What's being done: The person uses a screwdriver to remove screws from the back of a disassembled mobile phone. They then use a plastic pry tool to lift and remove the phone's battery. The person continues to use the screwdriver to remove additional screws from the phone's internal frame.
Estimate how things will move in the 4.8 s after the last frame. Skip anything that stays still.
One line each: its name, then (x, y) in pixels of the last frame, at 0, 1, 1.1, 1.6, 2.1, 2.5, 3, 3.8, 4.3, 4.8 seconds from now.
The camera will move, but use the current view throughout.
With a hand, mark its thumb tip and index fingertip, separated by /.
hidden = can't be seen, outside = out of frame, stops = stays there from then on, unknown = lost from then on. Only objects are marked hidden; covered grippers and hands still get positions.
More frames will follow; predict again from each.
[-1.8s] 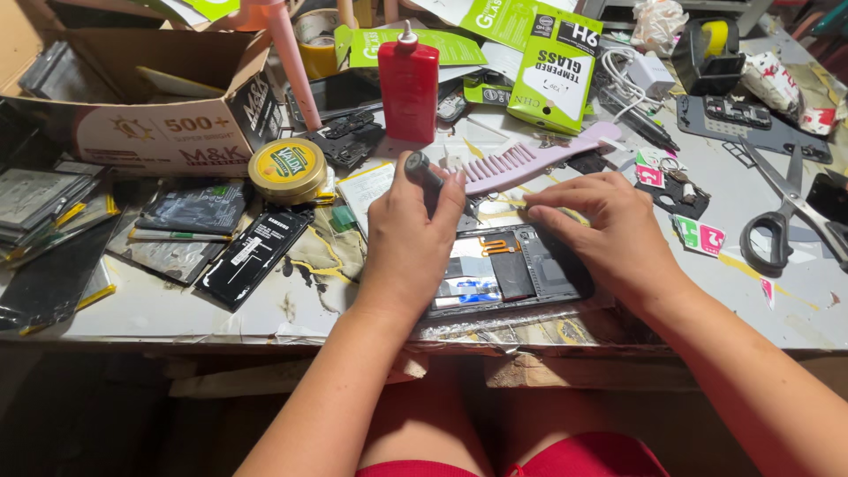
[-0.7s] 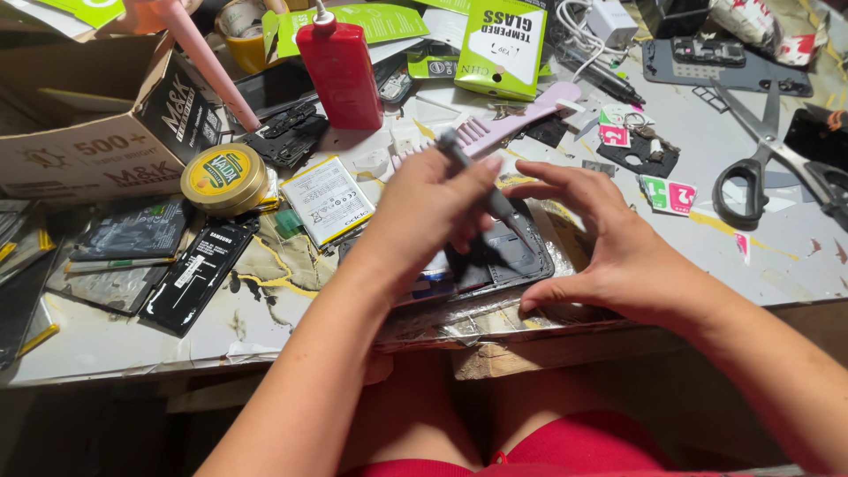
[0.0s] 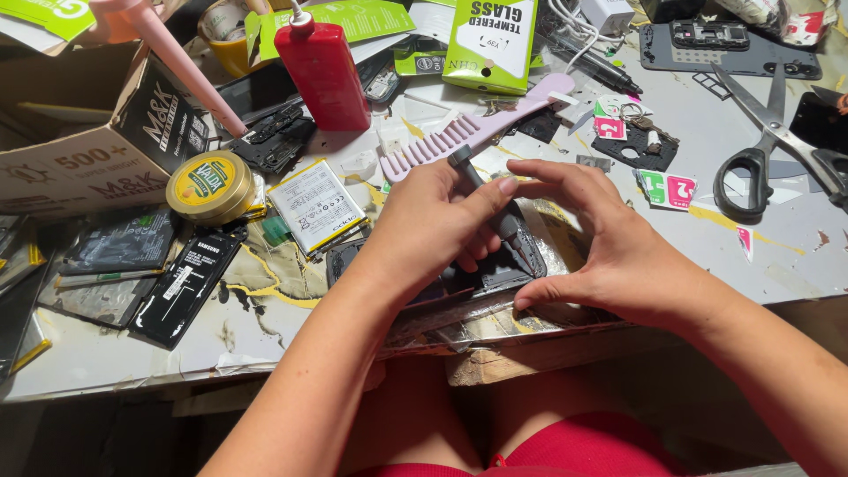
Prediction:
gray precision screwdriver: (490, 205) (463, 186) (466, 188) (463, 191) (460, 192) (462, 190) (469, 199) (469, 198) (460, 196) (401, 175)
left hand: (511, 182)/(493, 215) (474, 158)/(471, 166) (477, 162)/(468, 170) (479, 165)/(471, 174) (477, 171)/(471, 177) (477, 172)/(469, 182) (482, 180)/(465, 195) (482, 181)/(467, 193) (473, 175)/(464, 190) (412, 145)/(399, 162)
right hand: (521, 308)/(513, 167) (536, 245)/(527, 235) (535, 251)/(527, 239) (544, 245)/(528, 242) (545, 249)/(535, 242) (545, 248)/(540, 234) (549, 246)/(550, 235) (550, 244)/(552, 232) (551, 292)/(523, 185) (585, 209)/(576, 160)

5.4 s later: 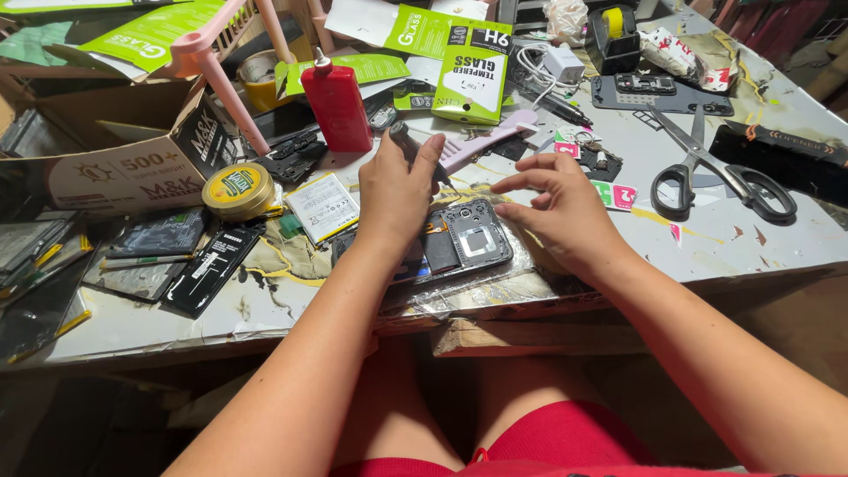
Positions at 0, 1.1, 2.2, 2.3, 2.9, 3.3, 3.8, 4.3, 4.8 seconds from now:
gray precision screwdriver: (421, 158) (465, 207) (462, 208) (459, 209) (464, 211) (462, 210) (461, 208) (460, 211) (504, 196)
left hand: (441, 137)/(421, 150) (483, 180)/(474, 205) (479, 186)/(469, 197) (479, 186)/(469, 194) (478, 187)/(470, 197) (476, 188)/(468, 194) (477, 186)/(467, 193) (477, 190)/(468, 203) (525, 216)/(511, 187)
right hand: (498, 213)/(496, 193) (514, 280)/(495, 207) (515, 271)/(506, 242) (521, 271)/(508, 253) (517, 267)/(510, 226) (517, 267)/(510, 235) (516, 266)/(507, 226) (515, 263)/(508, 223) (520, 266)/(518, 223)

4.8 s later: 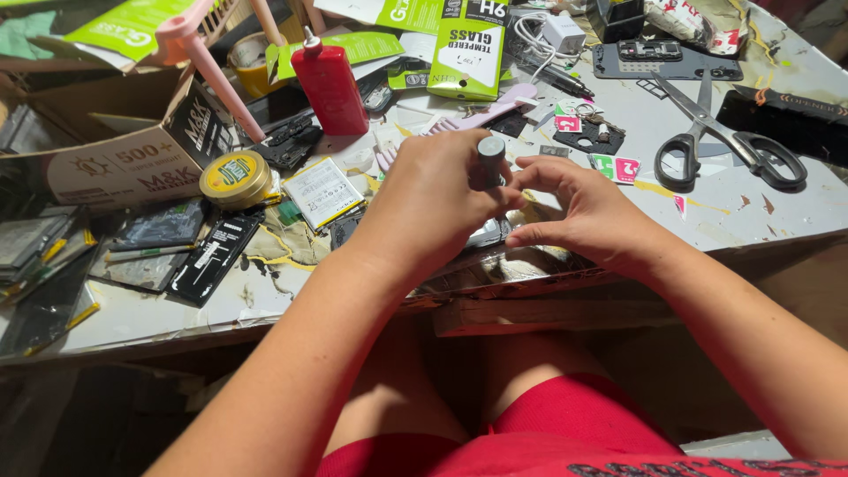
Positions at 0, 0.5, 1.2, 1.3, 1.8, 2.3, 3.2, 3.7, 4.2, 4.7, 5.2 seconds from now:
gray precision screwdriver: (493, 172) (506, 186) (522, 203) (521, 203) (517, 205) (513, 207) (335, 200) (241, 197) (269, 181) (296, 155) (256, 196)
left hand: (514, 191)/(499, 163) (512, 184)/(507, 172) (499, 197)/(504, 185) (502, 200)/(536, 197) (504, 210)/(512, 201) (489, 213)/(524, 204) (496, 208)/(529, 196) (212, 177)/(236, 188) (273, 175)/(267, 171) (302, 133)/(312, 161) (255, 175)/(262, 192)
right hand: (514, 244)/(511, 200) (509, 248)/(513, 211) (511, 248)/(509, 204) (511, 245)/(512, 202) (512, 248)/(504, 197) (512, 248)/(502, 195) (507, 243)/(516, 208) (506, 215)/(493, 180) (479, 251)/(456, 210) (536, 174)/(553, 134) (516, 195)/(505, 166)

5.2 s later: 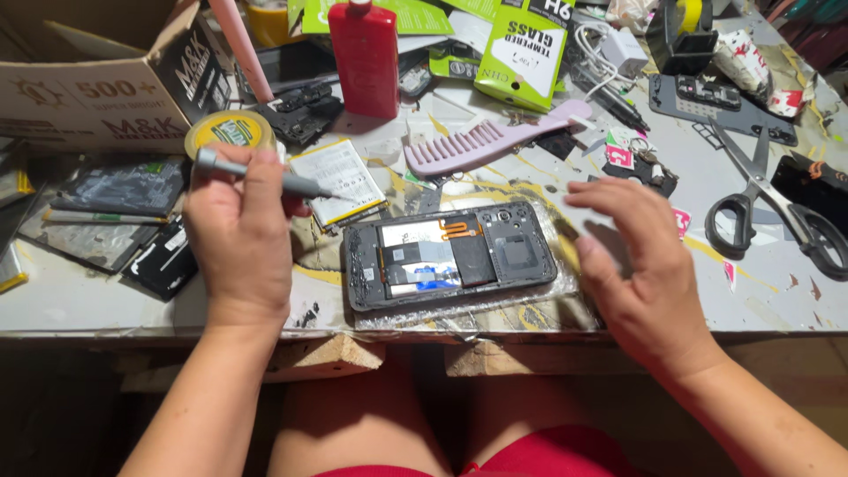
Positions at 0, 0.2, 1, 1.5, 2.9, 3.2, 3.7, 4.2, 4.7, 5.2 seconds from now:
gray precision screwdriver: (268, 179) (251, 195) (600, 118) (590, 115) (600, 117) (583, 104) (424, 152) (425, 156) stops
left hand: (271, 153)/(275, 175) (242, 167)/(251, 183) (627, 95)/(585, 124) (617, 87)/(583, 121) (625, 99)/(582, 126) (601, 69)/(580, 104) (424, 122)/(434, 148) (428, 136)/(429, 151) (430, 137)/(428, 153) (419, 137)/(428, 151)
right hand: (583, 242)/(577, 205) (557, 259)/(547, 217) (598, 251)/(607, 242) (597, 252)/(610, 240) (592, 262)/(604, 247) (589, 261)/(600, 243) (541, 279)/(525, 227) (540, 279)/(526, 229) (540, 280)/(526, 230) (485, 225)/(497, 195)

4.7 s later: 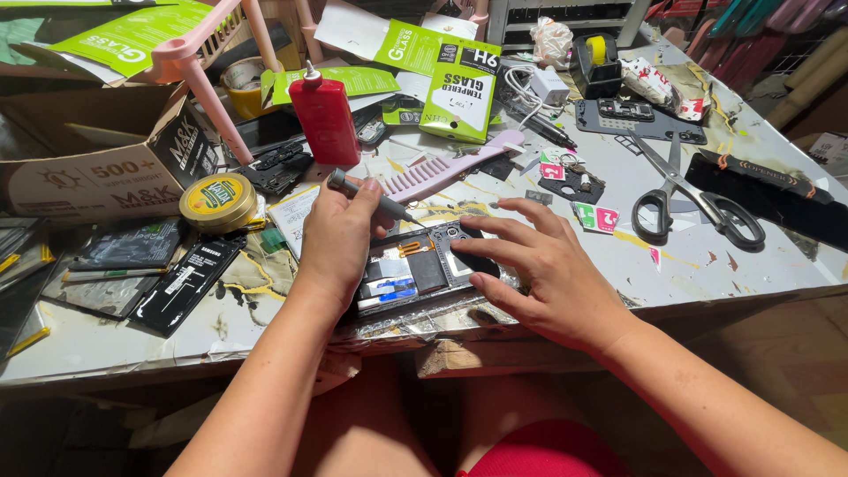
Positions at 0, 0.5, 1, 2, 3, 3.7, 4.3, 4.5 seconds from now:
gray precision screwdriver: (374, 199) (372, 199) (371, 202) (371, 202) (392, 191) (414, 179) (429, 214) (429, 213)
left hand: (373, 179)/(376, 193) (363, 181)/(374, 191) (364, 182)/(371, 193) (368, 183)/(373, 195) (403, 185)/(385, 177) (435, 186)/(410, 171) (443, 178)/(444, 169) (429, 196)/(436, 184)
right hand: (477, 284)/(459, 244) (429, 246)/(437, 219) (429, 245)/(429, 227) (429, 246)/(432, 230) (444, 272)/(455, 218) stops

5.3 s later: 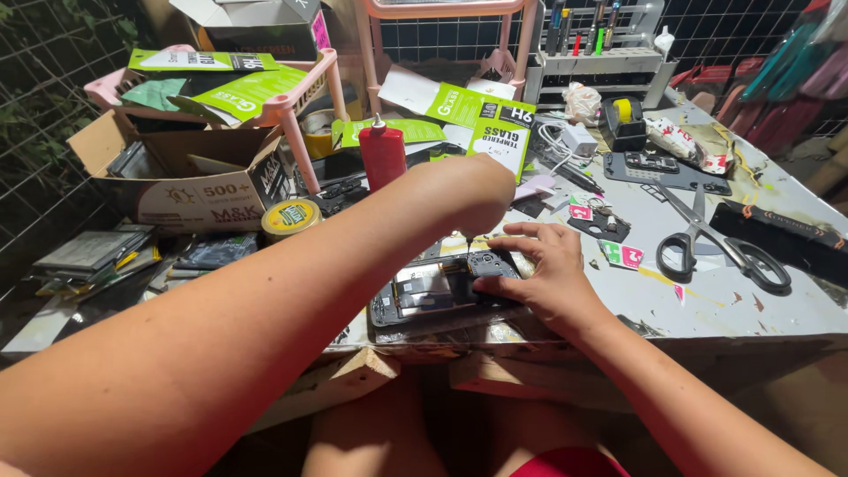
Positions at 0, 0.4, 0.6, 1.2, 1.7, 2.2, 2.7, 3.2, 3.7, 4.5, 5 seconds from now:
gray precision screwdriver: (469, 236) (463, 231) (467, 234) (468, 234) (467, 234) (468, 233) (467, 230) (348, 242) (380, 215) (174, 266) (233, 274)
left hand: (472, 227)/(474, 215) (480, 221)/(471, 214) (464, 229)/(472, 223) (477, 221)/(475, 212) (462, 223)/(469, 213) (471, 226)/(475, 217) (471, 226)/(479, 225) (349, 233)/(349, 235) (387, 205)/(384, 215) (169, 240)/(178, 247) (246, 286)/(225, 297)
right hand: (483, 290)/(492, 247) (484, 291)/(493, 249) (484, 291)/(493, 249) (486, 293)/(493, 249) (485, 293)/(492, 250) (485, 293)/(493, 251) (485, 293)/(494, 251) (499, 313)/(507, 245) (490, 315)/(500, 245) (491, 289)/(498, 245) (338, 275)/(367, 230)

